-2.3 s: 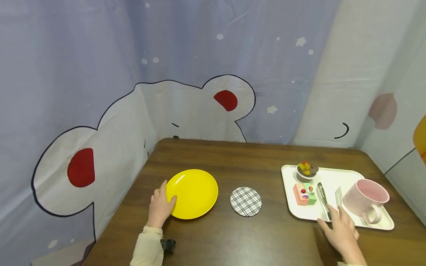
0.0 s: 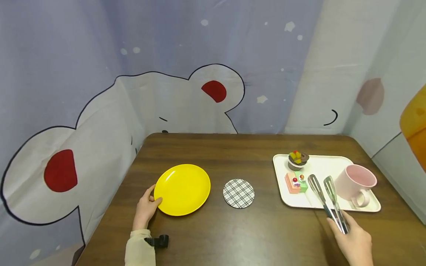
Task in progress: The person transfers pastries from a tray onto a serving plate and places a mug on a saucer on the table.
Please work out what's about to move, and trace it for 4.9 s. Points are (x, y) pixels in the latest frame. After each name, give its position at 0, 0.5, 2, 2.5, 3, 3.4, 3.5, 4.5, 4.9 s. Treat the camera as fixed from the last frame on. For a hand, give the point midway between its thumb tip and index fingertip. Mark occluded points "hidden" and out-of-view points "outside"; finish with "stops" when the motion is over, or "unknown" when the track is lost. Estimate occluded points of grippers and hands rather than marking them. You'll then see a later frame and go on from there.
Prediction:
metal tongs: (330, 203) (324, 207) (317, 206) (319, 206) (316, 204) (310, 201) (308, 201) (269, 197) (250, 198)
green cake slice: (302, 182) (302, 182) (306, 178) (309, 176) (305, 171) (297, 167) (294, 166) (252, 164) (232, 170)
right hand: (332, 213) (327, 217) (318, 212) (323, 214) (322, 212) (315, 209) (312, 209) (274, 203) (256, 204)

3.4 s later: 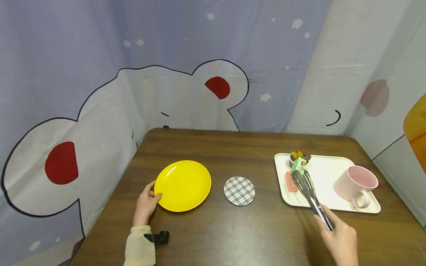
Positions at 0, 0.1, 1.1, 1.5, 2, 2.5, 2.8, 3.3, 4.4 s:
metal tongs: (313, 201) (311, 200) (274, 194) (254, 195) (233, 194) (215, 198) (212, 201) (215, 203) (275, 196)
green cake slice: (300, 166) (297, 166) (255, 162) (234, 167) (211, 169) (194, 177) (191, 184) stops
right hand: (315, 209) (313, 208) (275, 201) (257, 203) (236, 200) (220, 203) (216, 206) (222, 208) (274, 198)

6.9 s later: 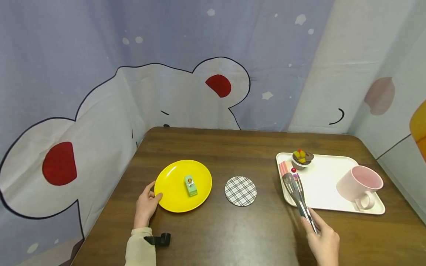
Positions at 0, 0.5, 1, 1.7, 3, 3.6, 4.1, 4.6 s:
metal tongs: (301, 203) (292, 201) (267, 199) (228, 198) (230, 195) (263, 190) (292, 194) (308, 197)
pink cake slice: (288, 172) (278, 170) (250, 170) (208, 175) (199, 181) stops
right hand: (302, 211) (293, 210) (268, 207) (230, 202) (231, 200) (262, 194) (293, 198) (307, 200)

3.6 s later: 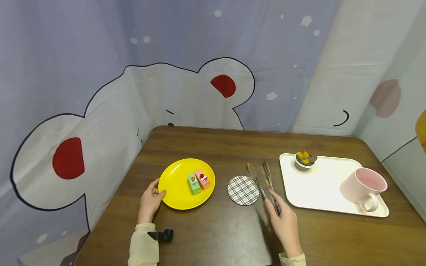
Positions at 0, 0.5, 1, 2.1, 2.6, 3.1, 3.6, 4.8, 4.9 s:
metal tongs: (266, 189) (295, 195) (311, 197) (313, 190) (311, 185) (310, 183) (304, 181) (258, 175) (255, 175)
fruit-topped chocolate cupcake: (306, 160) (306, 160) (306, 160) (306, 160) (306, 160) (304, 159) (297, 154) (247, 150) (242, 151)
right hand: (265, 194) (295, 199) (310, 201) (312, 187) (307, 185) (305, 189) (300, 186) (258, 187) (255, 188)

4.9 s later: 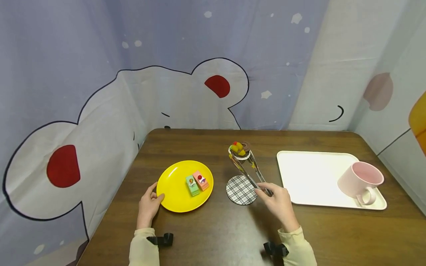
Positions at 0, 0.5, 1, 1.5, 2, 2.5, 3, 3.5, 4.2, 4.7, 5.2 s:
metal tongs: (252, 174) (225, 179) (201, 194) (194, 206) (197, 206) (197, 206) (196, 209) (197, 211) (204, 216) (236, 196) (271, 190)
fruit-topped chocolate cupcake: (239, 151) (211, 158) (184, 174) (175, 188) (179, 189) stops
right hand: (253, 187) (229, 193) (207, 206) (201, 217) (204, 217) (206, 220) (206, 218) (203, 217) (212, 226) (238, 205) (267, 199)

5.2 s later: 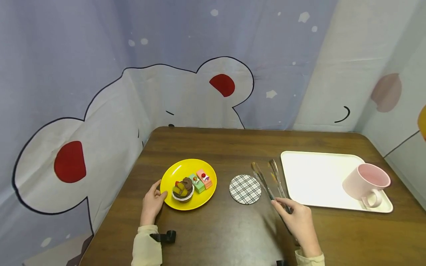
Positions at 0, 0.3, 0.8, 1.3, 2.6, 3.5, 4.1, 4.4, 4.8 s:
metal tongs: (274, 190) (295, 192) (312, 197) (321, 207) (317, 201) (317, 206) stops
right hand: (270, 199) (289, 202) (305, 207) (314, 215) (311, 208) (359, 206) (370, 202) (365, 199) (363, 201)

